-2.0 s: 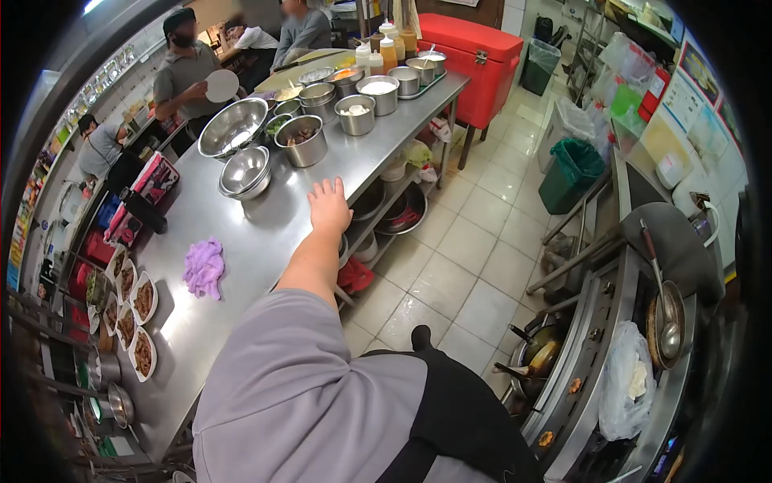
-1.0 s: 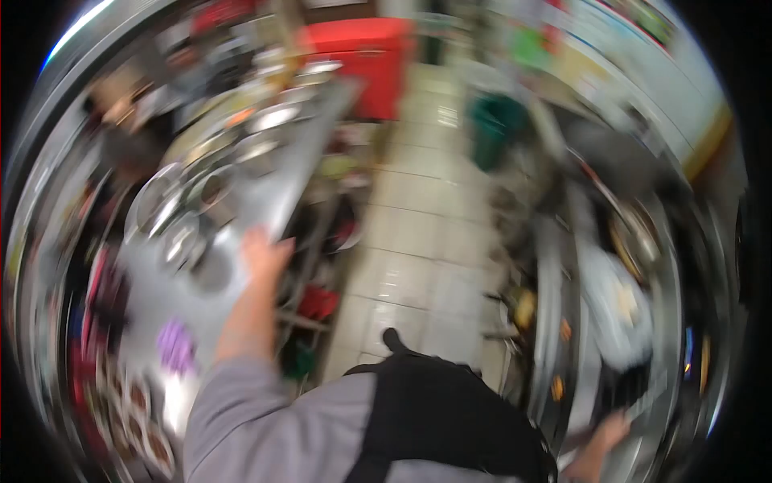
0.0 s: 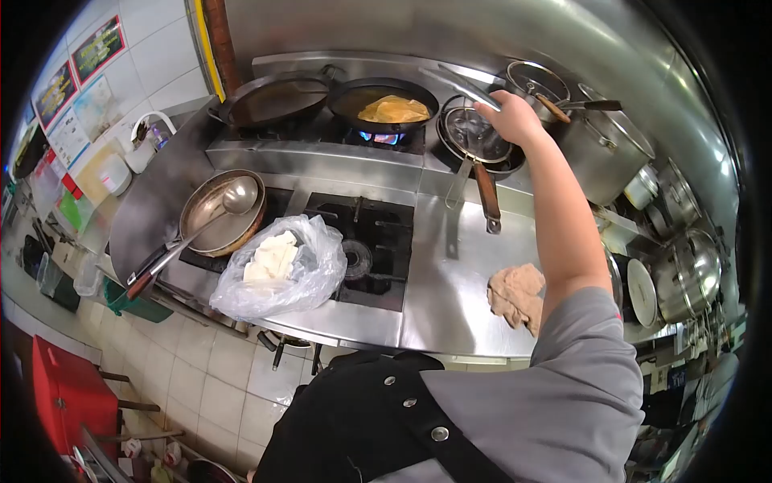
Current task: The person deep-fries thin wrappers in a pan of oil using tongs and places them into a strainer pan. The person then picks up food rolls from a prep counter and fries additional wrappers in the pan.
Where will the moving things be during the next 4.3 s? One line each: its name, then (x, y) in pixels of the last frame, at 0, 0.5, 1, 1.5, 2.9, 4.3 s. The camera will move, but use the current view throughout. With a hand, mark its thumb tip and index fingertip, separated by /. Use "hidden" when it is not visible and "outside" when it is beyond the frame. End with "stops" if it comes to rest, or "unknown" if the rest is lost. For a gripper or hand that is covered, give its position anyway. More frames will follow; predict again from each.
metal tongs: (462, 86) (426, 103) (380, 99) hidden (425, 95) (437, 116)
golden fried wrapper: (393, 111) (393, 111) (383, 110) (375, 106) (374, 103) (387, 100)
left hand: (268, 454)/(262, 453) (271, 431)/(264, 433) (262, 420)/(255, 423) (269, 413)/(266, 419) stops
right hand: (479, 109)/(495, 97) (447, 104)/(450, 96) (404, 100)/(403, 97) (398, 104)/(397, 101) (440, 103)/(454, 106) (450, 124)/(461, 119)

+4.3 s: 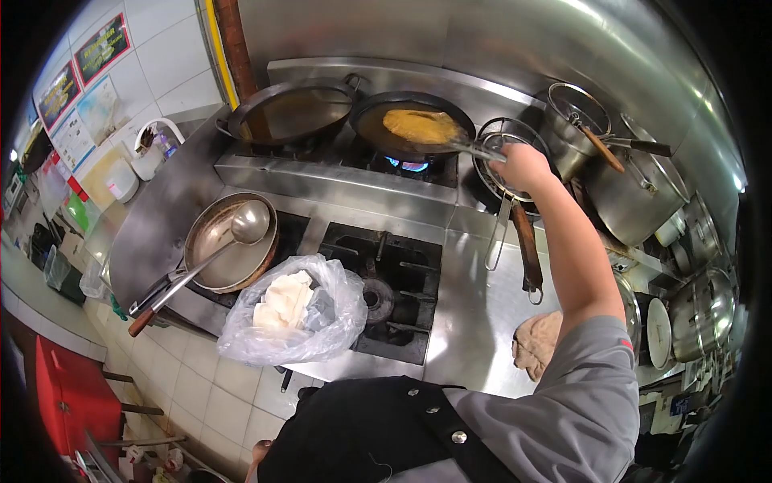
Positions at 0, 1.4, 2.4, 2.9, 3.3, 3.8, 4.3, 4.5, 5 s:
metal tongs: (479, 151) (454, 140) (457, 80) (468, 66) (470, 62) (470, 71) (474, 74) stops
golden fried wrapper: (421, 126) (421, 126) (422, 92) (424, 78) (423, 77) (429, 85) stops
right hand: (494, 162)/(506, 155) (479, 149)/(478, 147) (485, 88)/(483, 88) (500, 74)/(493, 69) (503, 71)/(497, 66) (502, 81)/(497, 75) (508, 87)/(499, 79) stops

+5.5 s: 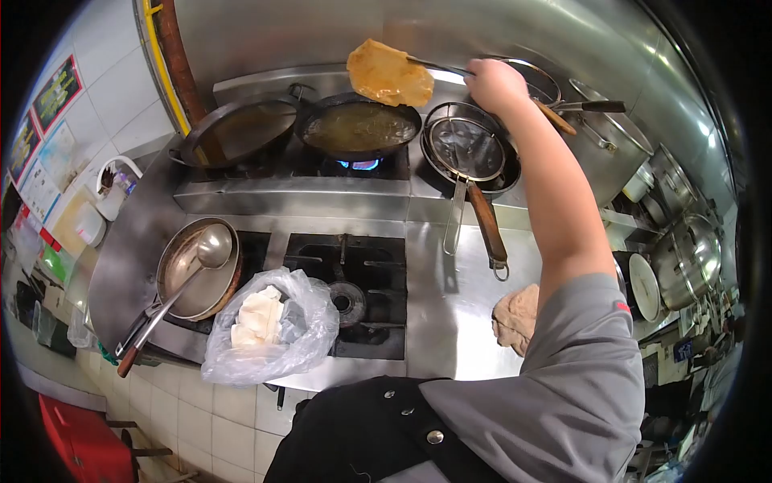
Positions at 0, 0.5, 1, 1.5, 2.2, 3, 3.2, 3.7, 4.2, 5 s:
metal tongs: (446, 68) (508, 156) (528, 167) (404, 268) (455, 286) stops
golden fried wrapper: (390, 75) (464, 126) (468, 147) stops
thin white wrapper sheet: hidden hidden hidden hidden (262, 309) (248, 311) (247, 315) (219, 285) (276, 243) (361, 227)
right hand: (473, 83)/(472, 74) (517, 173)/(520, 178) (531, 184)/(542, 180) (433, 302)/(430, 289) (467, 305)/(473, 285) (288, 308)/(283, 278) (261, 312)/(261, 288) (240, 270)/(231, 257) (249, 221)/(249, 217) (329, 229)/(340, 222)

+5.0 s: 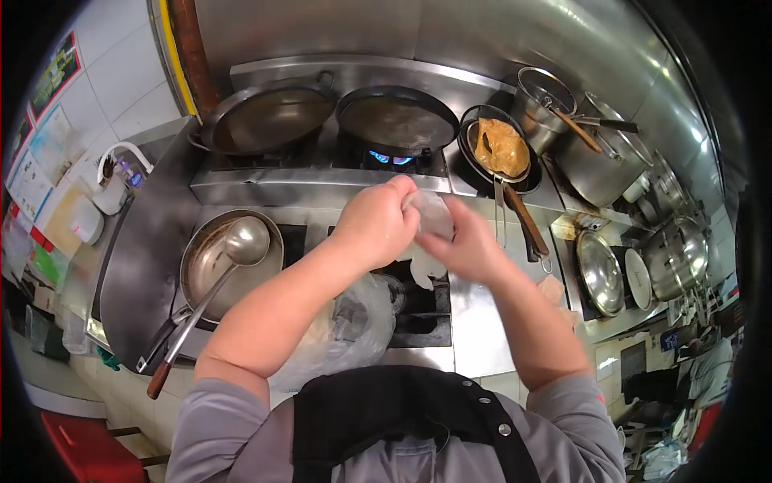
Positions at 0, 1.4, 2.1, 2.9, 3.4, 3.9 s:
thin white wrapper sheet: (429, 225) (397, 123) stops
left hand: (406, 208)/(407, 197) (370, 101)/(364, 81) unknown
right hand: (425, 228)/(430, 222) (433, 112)/(429, 102) outside (490, 294)/(479, 287) (440, 344)/(437, 339) (439, 342)/(435, 337)

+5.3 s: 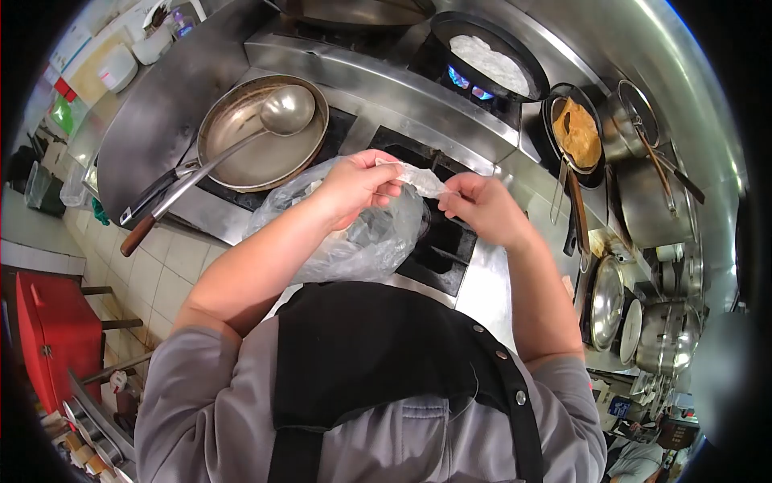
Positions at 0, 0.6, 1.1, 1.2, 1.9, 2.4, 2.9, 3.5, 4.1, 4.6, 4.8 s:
small white wrapper scrap: (419, 180) (400, 193) (418, 197) (420, 201) (410, 203) (413, 194) (410, 193) (409, 196) (403, 184) (517, 27) (538, 24)
left hand: (399, 170)/(401, 171) (403, 199)/(405, 189) (415, 196)/(423, 186) (413, 192)/(422, 181) (404, 191)/(406, 193) (398, 171)/(406, 172) (410, 192)/(405, 182) (394, 183)/(399, 179) (395, 194)/(402, 179) (357, 205)/(364, 195) (338, 210)/(344, 200)
right hand: (442, 200)/(440, 197) (413, 207)/(416, 189) (418, 211)/(412, 204) (418, 212)/(410, 205) (428, 220)/(424, 215) (424, 211)/(424, 206) (430, 197)/(429, 198) (425, 203)/(422, 202) (428, 184)/(422, 184) (543, 33)/(538, 33) (556, 30)/(553, 33)

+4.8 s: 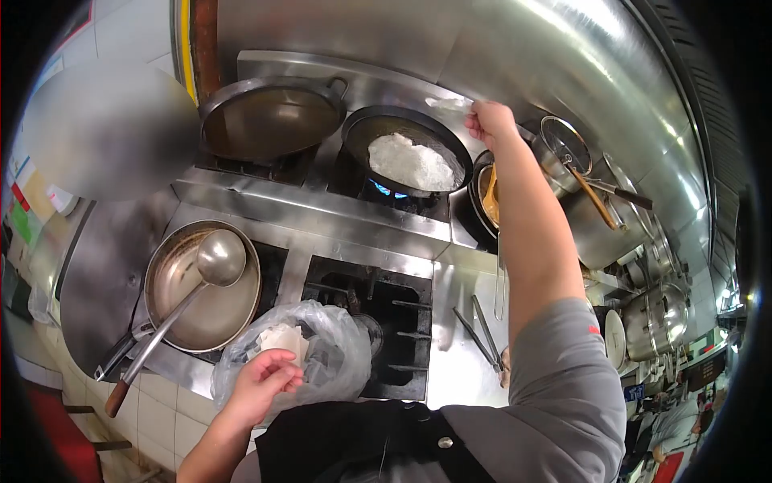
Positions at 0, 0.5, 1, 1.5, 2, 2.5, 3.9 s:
stack of folded white wrappers: (281, 343) (281, 343) (281, 343) (268, 374) (273, 366) (276, 383) (269, 432)
left hand: (289, 370)/(292, 358) (256, 357)/(258, 347) (245, 391)/(234, 369) (267, 435)/(260, 423) (272, 435)/(262, 429) (266, 428)/(260, 425) (255, 371)/(270, 360)
right hand: (469, 106)/(466, 109) (543, 83)/(536, 82) (322, 375)/(318, 369) (275, 390)/(283, 376) (281, 351)/(282, 349) (309, 354)/(309, 345) (298, 345)/(316, 349)

